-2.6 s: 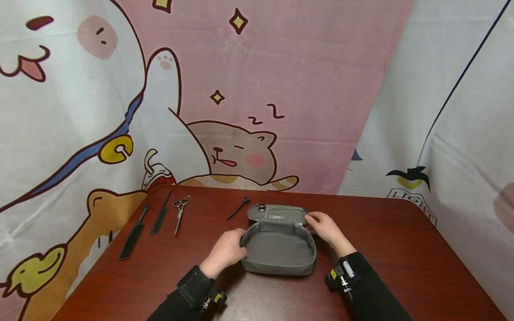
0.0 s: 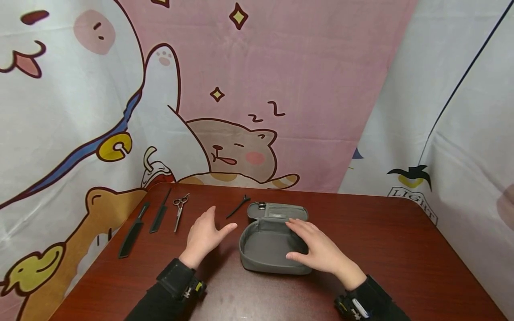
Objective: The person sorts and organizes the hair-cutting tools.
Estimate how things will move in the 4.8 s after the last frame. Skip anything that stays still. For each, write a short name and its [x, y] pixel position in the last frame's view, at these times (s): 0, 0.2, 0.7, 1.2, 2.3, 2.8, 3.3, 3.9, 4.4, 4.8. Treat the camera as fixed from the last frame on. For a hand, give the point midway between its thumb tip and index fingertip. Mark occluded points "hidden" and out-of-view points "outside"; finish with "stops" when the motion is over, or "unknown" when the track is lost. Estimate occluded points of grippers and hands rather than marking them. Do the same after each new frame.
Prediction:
left hand: [227, 216] [220, 212] [204, 203] [193, 202] [181, 214] [180, 219] [178, 220] [177, 221] [181, 223] [184, 224]
right hand: [289, 241] [285, 246] [279, 255] [277, 260] [280, 272] stops

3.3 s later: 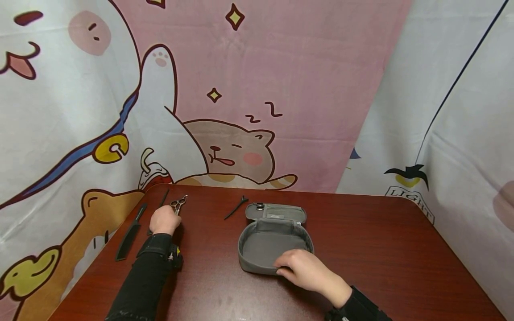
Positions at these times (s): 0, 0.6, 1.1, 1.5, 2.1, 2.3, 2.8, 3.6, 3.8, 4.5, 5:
silver hair-cutting scissors: [177, 210] [177, 211] [176, 217] [178, 218] [197, 211] [203, 208] [224, 210] [257, 220] [261, 223] [268, 226] [270, 229]
left hand: [176, 221] [174, 223] [179, 225] [181, 225] [200, 218] [207, 216] [228, 218] [259, 232] [263, 235] [268, 238] [273, 242]
right hand: [278, 274] [278, 274] [278, 273] [277, 273] [273, 264] [273, 251] [275, 228] [279, 214] [279, 214] [277, 220] [277, 221]

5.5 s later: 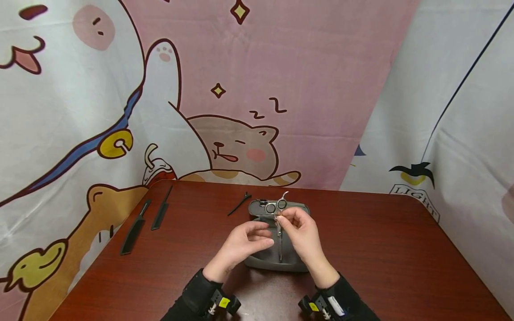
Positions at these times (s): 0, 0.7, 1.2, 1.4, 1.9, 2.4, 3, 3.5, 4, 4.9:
silver hair-cutting scissors: [279, 226] [276, 229] [273, 229] [272, 230] [271, 231] [269, 232] [271, 233] [269, 232] [261, 228] [248, 216]
left hand: [273, 234] [264, 216] [267, 219] [268, 222] [268, 226] [267, 229] [265, 227] [259, 224] [246, 219] [230, 212]
right hand: [281, 218] [278, 227] [276, 232] stops

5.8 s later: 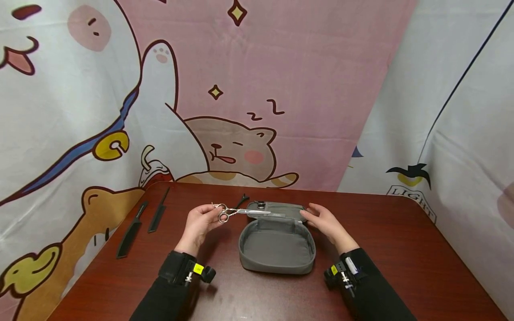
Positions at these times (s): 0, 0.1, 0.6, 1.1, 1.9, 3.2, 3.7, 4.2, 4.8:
silver hair-cutting scissors: [243, 211] [244, 211] [243, 211] [241, 209] [236, 209] [251, 210] [255, 209] [260, 210] [263, 211]
left hand: [225, 209] [225, 209] [225, 209] [223, 208] [218, 208] [235, 209] [239, 209] [244, 208] [246, 208]

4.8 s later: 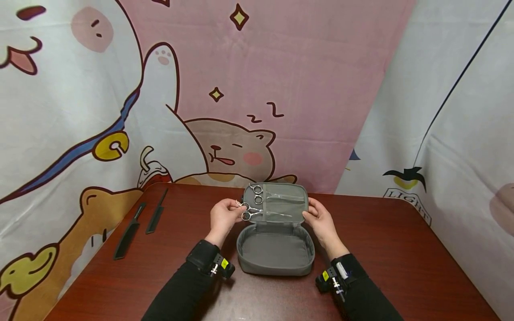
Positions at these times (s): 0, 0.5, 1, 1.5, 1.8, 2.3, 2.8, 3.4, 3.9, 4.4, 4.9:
left hand: [245, 209] [252, 209] [255, 210] [253, 209] [250, 209] [251, 216] [250, 233] [247, 240] stops
right hand: [307, 205] [307, 206] [307, 206] [307, 206] [307, 206] [307, 206] [307, 207] [307, 209] [307, 214] stops

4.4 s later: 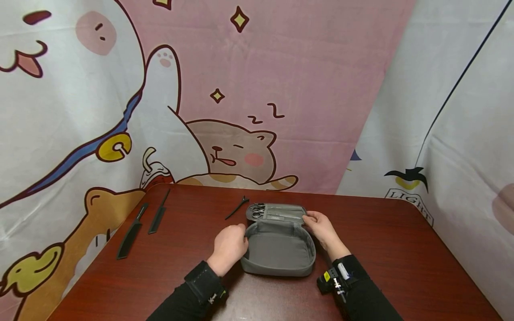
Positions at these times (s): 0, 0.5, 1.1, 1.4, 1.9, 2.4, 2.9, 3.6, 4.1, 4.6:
left hand: [246, 240] [247, 240] [245, 231] [229, 225] [202, 221] [178, 219] [160, 220] [138, 225] [127, 228] [122, 233]
right hand: [308, 216] [308, 217] [308, 218] [309, 221] [309, 224] [307, 228] [301, 234] [295, 241] [288, 242] [283, 244]

